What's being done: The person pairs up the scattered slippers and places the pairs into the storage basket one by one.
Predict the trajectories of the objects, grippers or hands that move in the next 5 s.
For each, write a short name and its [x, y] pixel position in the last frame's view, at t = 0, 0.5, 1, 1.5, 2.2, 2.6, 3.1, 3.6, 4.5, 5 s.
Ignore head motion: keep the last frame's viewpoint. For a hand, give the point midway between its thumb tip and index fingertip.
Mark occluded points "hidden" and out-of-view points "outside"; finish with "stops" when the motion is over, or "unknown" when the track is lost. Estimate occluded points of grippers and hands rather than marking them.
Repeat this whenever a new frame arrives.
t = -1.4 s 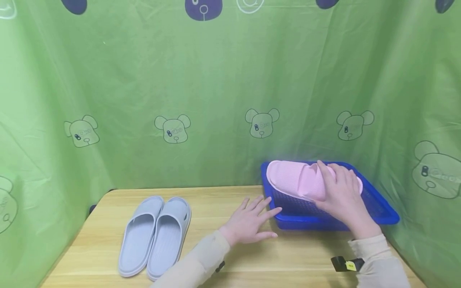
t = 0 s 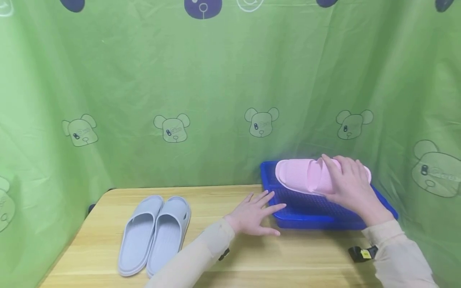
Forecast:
nested pair of pink slippers: [322, 178] [321, 178] [314, 180] [308, 178] [303, 177] [302, 177] stops
right hand: [334, 175] [331, 176] [326, 178] [320, 175] [312, 174] [309, 174] [307, 175] [307, 175] [305, 173] [301, 168]

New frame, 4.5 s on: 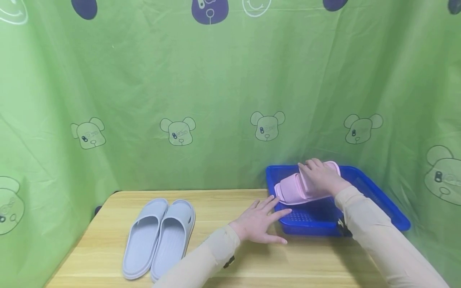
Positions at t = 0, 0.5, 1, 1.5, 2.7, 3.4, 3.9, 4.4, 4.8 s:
nested pair of pink slippers: [307, 185] [308, 185] [308, 185] [310, 187] [311, 189] [311, 190] [311, 196] stops
right hand: [312, 177] [308, 172] [307, 168] [309, 166] [313, 167] [316, 167] [315, 168] [318, 164] [320, 159]

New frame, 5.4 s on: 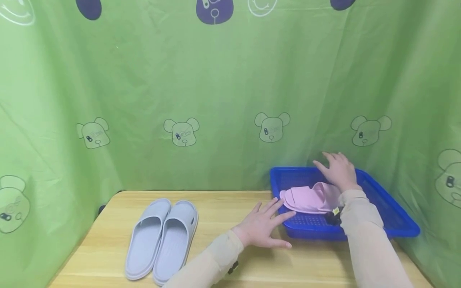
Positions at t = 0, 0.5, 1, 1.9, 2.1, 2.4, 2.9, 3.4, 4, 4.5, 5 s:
left hand: [303, 226] [303, 226] [300, 227] [278, 220] [274, 219] [265, 218] [245, 214] [229, 213] [213, 209] [203, 206] [191, 203]
right hand: [328, 156] [327, 157] [325, 161] [319, 173] [318, 175] [313, 179] [302, 186] [290, 193] [274, 203] [258, 209] [245, 214]

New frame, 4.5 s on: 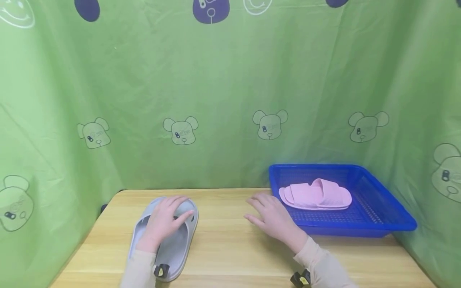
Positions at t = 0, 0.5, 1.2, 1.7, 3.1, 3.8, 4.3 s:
left hand: [203, 203] [191, 201] [178, 199] [170, 198] [166, 202] [172, 204] [174, 204]
right hand: [257, 206] [244, 211] [227, 217] [217, 221] [199, 217] [196, 214] [194, 212]

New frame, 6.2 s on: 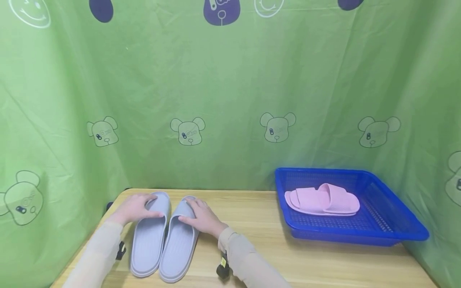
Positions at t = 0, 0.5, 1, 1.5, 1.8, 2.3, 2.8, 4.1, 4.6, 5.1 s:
light gray slipper: [150, 234] [149, 230] [147, 226] [148, 222] [150, 220] [153, 218] [156, 217] [164, 222] [168, 220] [170, 218]
light gray slipper: [181, 238] [184, 236] [187, 235] [193, 229] [196, 227] [202, 222] [210, 215] [216, 209] [215, 207] [213, 205]
left hand: [172, 204] [169, 201] [166, 199] [162, 195] [162, 193] [162, 191] [160, 191] [166, 196] stops
right hand: [195, 206] [199, 204] [203, 203] [209, 199] [213, 196] [220, 191] [229, 186] [238, 182] stops

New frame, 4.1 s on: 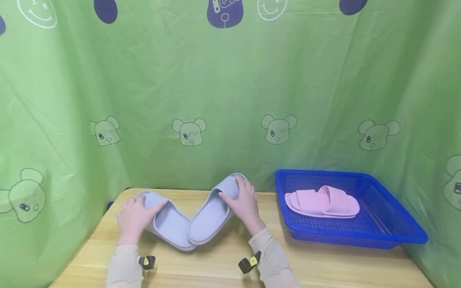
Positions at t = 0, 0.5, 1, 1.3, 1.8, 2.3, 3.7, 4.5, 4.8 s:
light gray slipper: [217, 210] [216, 207] [214, 205] [213, 204] [213, 204] [210, 203] [204, 205] stops
right hand: [239, 183] [238, 183] [237, 184] [238, 183] [239, 183] [236, 183] [231, 189] [228, 192] [227, 193]

